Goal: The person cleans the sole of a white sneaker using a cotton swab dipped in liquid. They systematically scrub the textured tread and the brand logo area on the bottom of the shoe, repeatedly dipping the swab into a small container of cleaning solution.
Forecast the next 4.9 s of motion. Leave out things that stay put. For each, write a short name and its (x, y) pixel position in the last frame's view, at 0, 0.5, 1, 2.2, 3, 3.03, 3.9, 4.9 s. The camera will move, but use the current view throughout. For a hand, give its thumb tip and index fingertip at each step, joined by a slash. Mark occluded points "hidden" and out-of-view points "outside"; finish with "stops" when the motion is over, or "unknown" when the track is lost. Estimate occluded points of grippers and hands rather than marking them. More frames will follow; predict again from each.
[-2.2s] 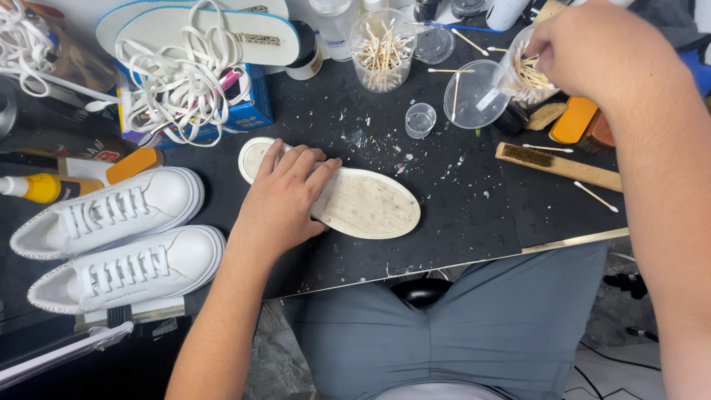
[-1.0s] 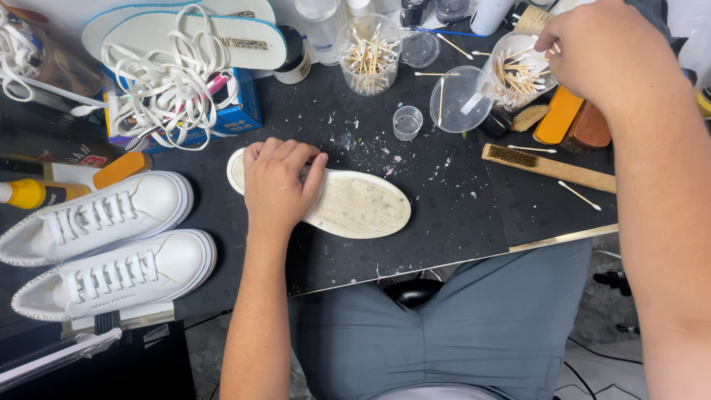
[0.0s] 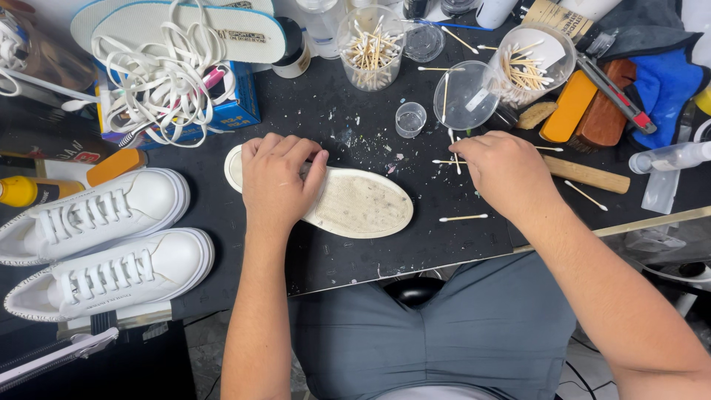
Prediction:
wooden cotton swab: (463, 218) (481, 232) (466, 177) (402, 193) (417, 200) (417, 200) (421, 207) (421, 207)
left hand: (325, 153)/(317, 153) (325, 151)/(317, 152) (324, 153)/(317, 151) (341, 194)/(323, 167) (343, 189)/(322, 167) (343, 189)/(322, 166) (343, 190)/(321, 168) (332, 168)/(319, 162)
right hand: (465, 157)/(459, 148) (470, 256)/(462, 238) (464, 192)/(446, 175) (400, 195)/(396, 185) (412, 201)/(410, 197) (412, 201)/(410, 196) (416, 212)/(412, 203) (417, 213)/(415, 206)

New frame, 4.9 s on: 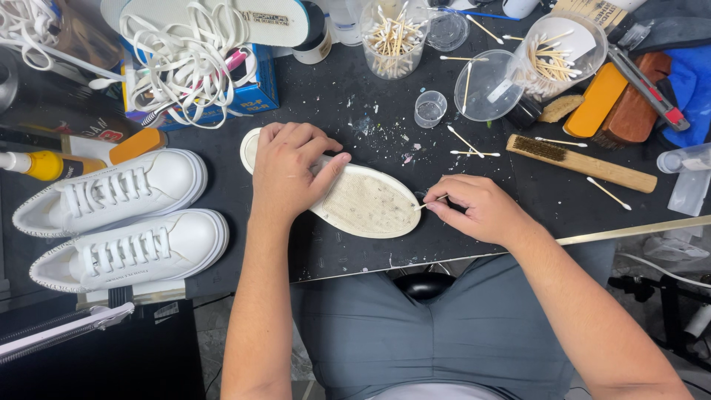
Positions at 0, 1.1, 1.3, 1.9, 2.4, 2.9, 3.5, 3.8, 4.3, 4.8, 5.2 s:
wooden cotton swab: (434, 201) (435, 102) (430, 103) (431, 201) (435, 210) (443, 189) (442, 198) (440, 198) (436, 189) stops
left hand: (348, 157)/(335, 151) (348, 157)/(336, 156) (349, 157)/(336, 156) (350, 158)/(347, 147) (374, 251)/(386, 161) (390, 223)/(377, 136) (394, 220)/(375, 132) (395, 219)/(375, 132) (401, 211)/(358, 136) stops
right hand: (430, 206)/(429, 199) (437, 102)/(441, 102) (438, 106)/(438, 104) (427, 206)/(428, 198) (428, 214)/(430, 208) (430, 191)/(429, 183) (429, 198)/(430, 190) (427, 198)/(427, 190) (428, 187)/(428, 181) stops

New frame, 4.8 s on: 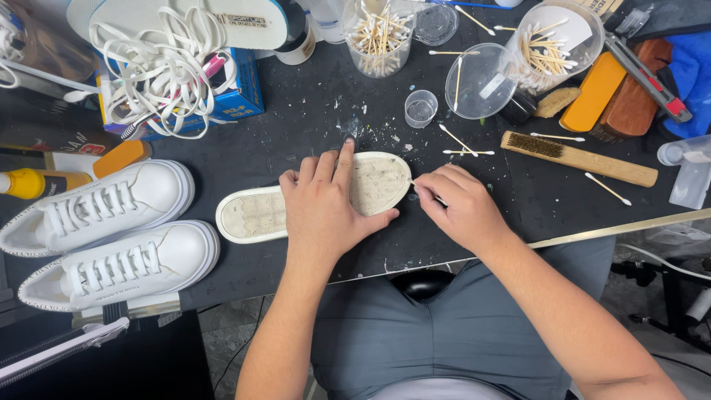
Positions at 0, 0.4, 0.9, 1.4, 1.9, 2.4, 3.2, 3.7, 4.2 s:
wooden cotton swab: (429, 192) (428, 192) (429, 189) (430, 187) (431, 180) (428, 181) (426, 155) (422, 93) (427, 103)
right hand: (421, 192)/(419, 183) (421, 190)/(420, 182) (423, 188)/(422, 178) (424, 185)/(424, 178) (421, 177)/(424, 174) (421, 182)/(422, 177) (429, 160)/(416, 134) (420, 83)/(421, 73) (426, 106)/(432, 101)

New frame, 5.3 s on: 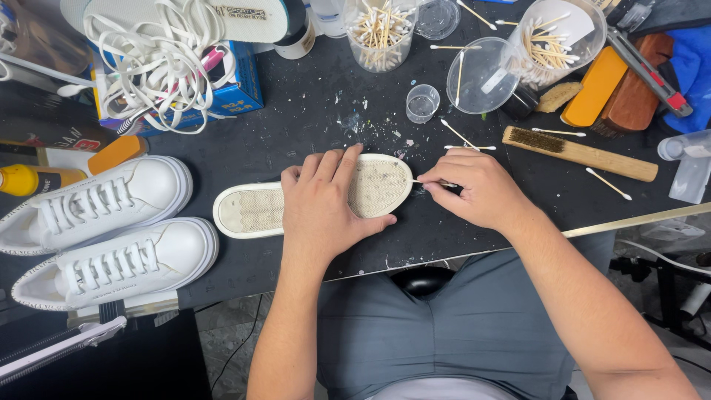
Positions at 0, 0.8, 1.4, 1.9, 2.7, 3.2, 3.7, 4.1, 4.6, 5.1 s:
wooden cotton swab: (434, 182) (432, 170) (417, 24) (409, 21) stops
wooden cotton swab: (470, 148) (470, 148) (470, 148) (465, 142) (415, 106) (430, 136) (416, 180) (409, 193) stops
left hand: (392, 226)/(356, 145) (392, 227)/(355, 146) (391, 230)/(355, 147) (390, 230)/(353, 139) (351, 244)/(332, 157) (347, 237)/(312, 154) (352, 238)/(320, 154) stops
right hand: (425, 187)/(424, 181) (428, 175)/(427, 167) (425, 44)/(430, 10) (467, 145)/(463, 132) (431, 98)/(431, 99) (459, 137)/(453, 135) (422, 183)/(418, 173) (409, 193)/(409, 187) (408, 197)/(406, 190) (407, 194)/(403, 187)

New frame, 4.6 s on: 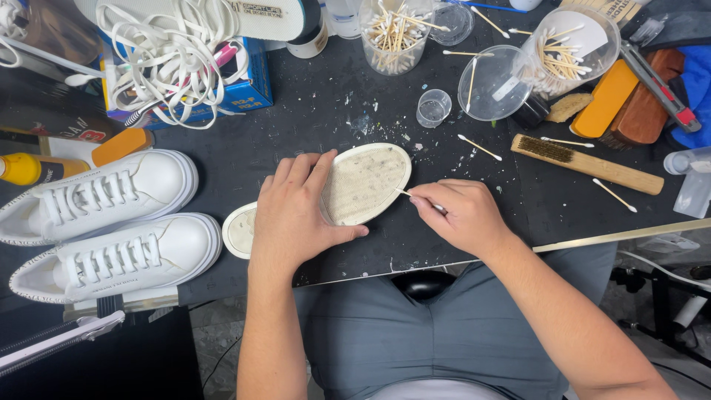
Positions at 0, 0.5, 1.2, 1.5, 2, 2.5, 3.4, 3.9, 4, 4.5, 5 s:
wooden cotton swab: (421, 200) (419, 197) (421, 190) (421, 192) (421, 187) (415, 206) (452, 103) (447, 108) (448, 107) (419, 182) (418, 185)
left hand: (360, 239)/(331, 152) (360, 238)/(331, 152) (362, 239)/(332, 153) (361, 239)/(332, 153) (362, 240)/(332, 154) (363, 240)/(332, 153) (366, 225)/(320, 144) stops
right hand: (415, 199)/(413, 191) (415, 196)/(411, 188) (420, 193)/(420, 187) (417, 194)/(415, 188) (420, 191)/(418, 187) (412, 200)/(411, 197) (447, 107)/(447, 98) (449, 111)/(449, 108) (447, 109)/(448, 105) (418, 185)/(416, 176) (413, 190)/(412, 180)

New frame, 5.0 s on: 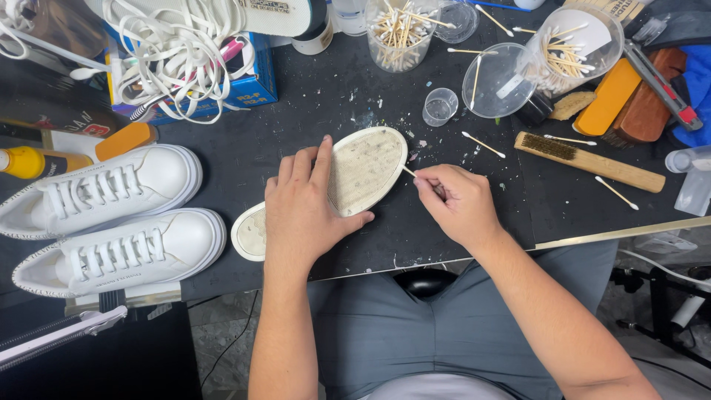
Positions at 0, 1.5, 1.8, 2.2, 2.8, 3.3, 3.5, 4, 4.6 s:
wooden cotton swab: (423, 180) (409, 193) (408, 196) (411, 187) (415, 179) (409, 193) (401, 200) (459, 108) (452, 98)
right hand: (418, 185)/(417, 176) (410, 191)/(406, 182) (409, 193)/(406, 182) (411, 186)/(408, 179) (413, 180)/(411, 174) (406, 194)/(406, 193) (403, 198)/(404, 198) (459, 114)/(463, 110) (453, 95)/(456, 96)

